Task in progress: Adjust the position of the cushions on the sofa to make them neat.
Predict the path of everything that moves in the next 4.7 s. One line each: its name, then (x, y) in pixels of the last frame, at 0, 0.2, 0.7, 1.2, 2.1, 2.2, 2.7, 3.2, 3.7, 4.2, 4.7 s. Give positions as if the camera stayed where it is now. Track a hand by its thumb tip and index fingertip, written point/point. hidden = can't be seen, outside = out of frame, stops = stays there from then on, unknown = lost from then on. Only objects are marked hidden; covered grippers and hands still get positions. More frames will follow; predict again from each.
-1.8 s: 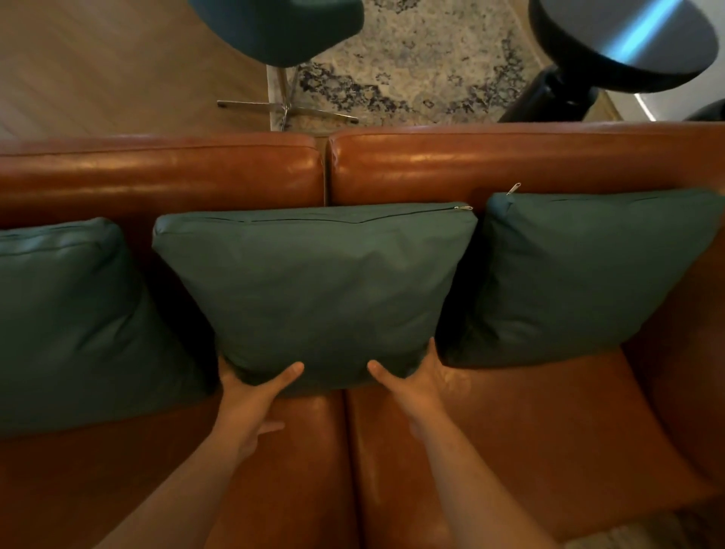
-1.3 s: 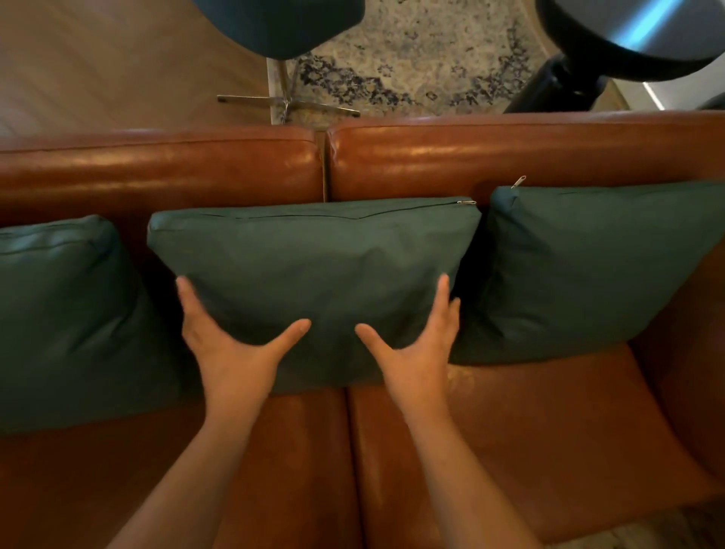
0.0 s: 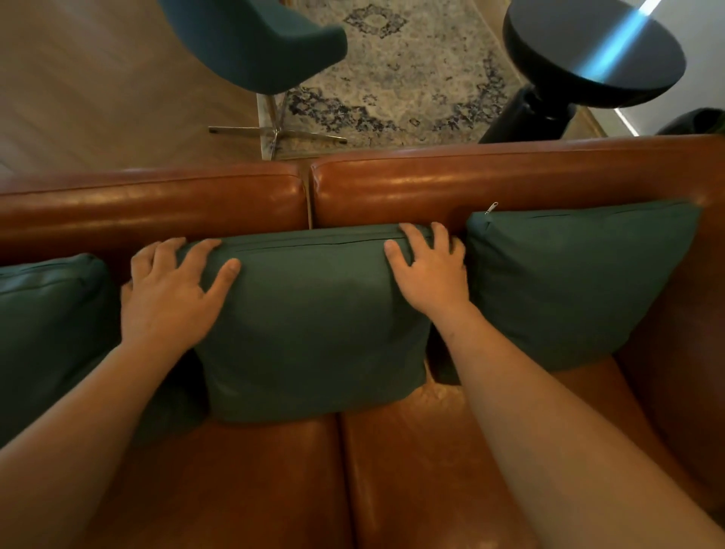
dark green zippered cushion: (51, 351) (51, 351) (51, 351) (51, 351) (51, 351) (51, 351) (51, 351) (51, 351) (51, 351) (52, 357) (70, 356)
left hand: (233, 261)/(210, 239) (217, 257)/(179, 231) (177, 267)/(149, 252) (164, 273)/(136, 255) (204, 278)/(160, 236) (217, 288)/(179, 247) (227, 335)/(182, 280) (92, 436)/(26, 361) outside outside outside
right hand: (391, 242)/(405, 225) (416, 238)/(435, 215) (396, 265)/(459, 240) (393, 269)/(456, 228) (390, 253)/(433, 214) (391, 252)/(425, 220) (403, 307)/(427, 258) (307, 368)/(333, 288) (38, 389)/(71, 300) outside outside/(34, 266)

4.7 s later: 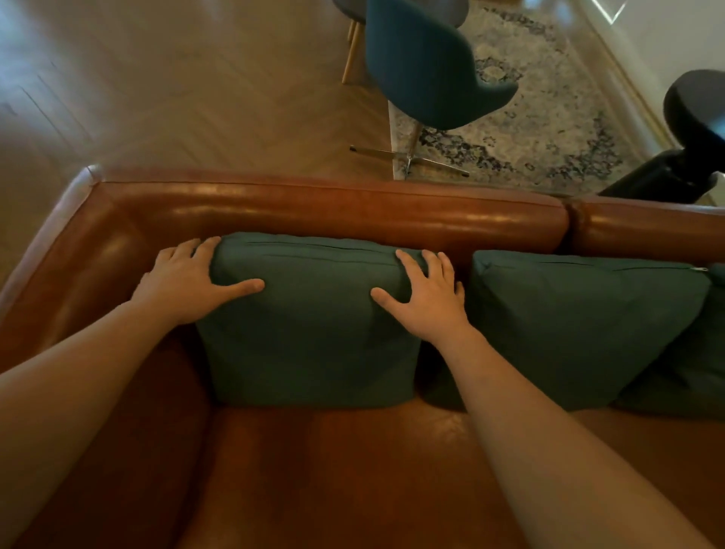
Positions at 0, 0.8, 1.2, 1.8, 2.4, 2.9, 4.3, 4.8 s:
left hand: (262, 277)/(212, 235) (234, 257)/(165, 228) (248, 286)/(169, 257) (271, 350)/(201, 309) (258, 358)/(200, 352) (270, 349)/(204, 331) (213, 278)/(223, 291) (221, 318)/(218, 324)
right hand: (374, 287)/(402, 248) (401, 278)/(448, 265) (388, 303)/(446, 284) (383, 349)/(435, 325) (377, 370)/(422, 358) (369, 363)/(428, 341) (409, 317)/(411, 316) (393, 345)/(399, 342)

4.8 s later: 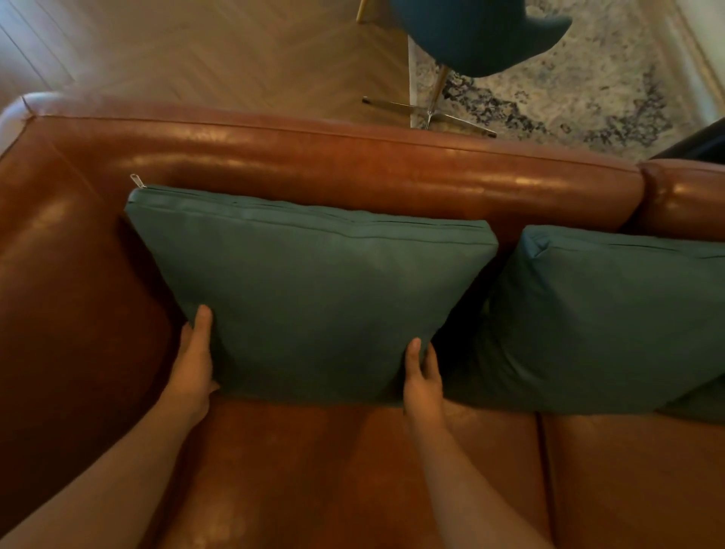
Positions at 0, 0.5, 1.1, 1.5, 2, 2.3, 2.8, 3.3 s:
left hand: (199, 300)/(201, 303) (229, 316)/(194, 324) (312, 326)/(259, 249) (301, 270)/(244, 194) (279, 307)/(249, 202) (277, 329)/(240, 224) (243, 287)/(170, 230) (212, 284)/(176, 281)
right hand: (412, 338)/(416, 331) (416, 361)/(424, 358) (351, 345)/(406, 290) (367, 286)/(407, 227) (379, 306)/(410, 246) (370, 320)/(389, 260) (396, 332)/(433, 288) (396, 327)/(434, 310)

